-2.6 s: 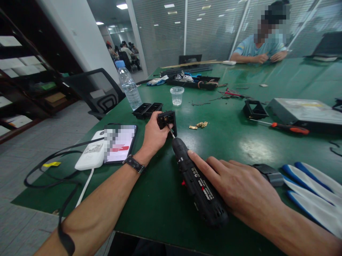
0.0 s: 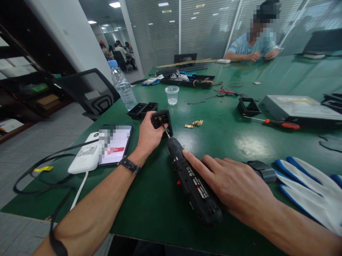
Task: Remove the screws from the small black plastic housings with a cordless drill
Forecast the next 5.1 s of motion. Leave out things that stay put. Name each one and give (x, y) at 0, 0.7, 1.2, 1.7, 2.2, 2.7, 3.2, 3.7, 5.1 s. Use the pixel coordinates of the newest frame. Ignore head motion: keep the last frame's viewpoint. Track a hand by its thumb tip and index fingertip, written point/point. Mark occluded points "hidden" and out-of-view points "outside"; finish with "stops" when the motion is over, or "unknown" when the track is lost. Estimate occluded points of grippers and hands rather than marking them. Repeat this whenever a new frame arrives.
black cordless drill: (197, 183) (198, 182) (198, 182) (199, 183) (199, 184) (199, 183) (199, 184) (201, 179) (207, 184)
left hand: (167, 126)/(161, 116) (166, 126)/(160, 116) (167, 126)/(161, 116) (166, 126)/(160, 115) (165, 125)/(159, 115) (164, 125)/(157, 114) (156, 124)/(155, 109) (158, 127)/(165, 117) (162, 124)/(159, 114)
right hand: (212, 176)/(186, 153) (216, 175)/(186, 153) (214, 176)/(186, 153) (216, 177)/(187, 152) (215, 178)/(187, 153) (216, 177)/(187, 153) (217, 179)/(185, 153) (220, 183)/(188, 152) (218, 181)/(192, 150)

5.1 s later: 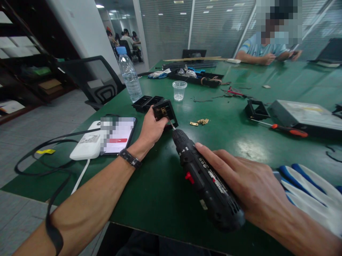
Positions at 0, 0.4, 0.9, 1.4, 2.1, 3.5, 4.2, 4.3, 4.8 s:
black cordless drill: (212, 182) (211, 182) (211, 181) (210, 181) (210, 181) (203, 179) (201, 177) stops
black plastic housing with brass terminals: (165, 114) (166, 113) (166, 113) (166, 113) (166, 113) (153, 109) (155, 110) (154, 110) (150, 107)
left hand: (168, 119)/(166, 108) (168, 119)/(166, 109) (169, 119)/(166, 110) (168, 119)/(166, 109) (168, 118)/(166, 108) (155, 113)/(151, 105) (154, 117)/(151, 107) (153, 116)/(150, 106) (151, 110)/(151, 106)
right hand: (221, 180)/(199, 147) (220, 179)/(199, 147) (219, 178)/(199, 146) (219, 177)/(199, 146) (219, 178)/(200, 146) (216, 181)/(191, 153) (233, 195)/(198, 153) (236, 197)/(205, 153) (182, 135)/(180, 126)

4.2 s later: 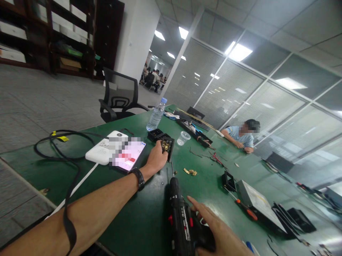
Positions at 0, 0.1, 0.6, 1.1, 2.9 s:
black plastic housing with brass terminals: (167, 147) (167, 147) (166, 145) (167, 144) (178, 155)
left hand: (164, 152)/(165, 144) (164, 151)/(164, 143) (167, 148)/(167, 144) (169, 148)/(168, 144) (178, 156)/(177, 150)
right hand: (207, 251)/(190, 200) (210, 253)/(195, 202) (180, 178)/(180, 169) (185, 168)/(186, 162) unknown

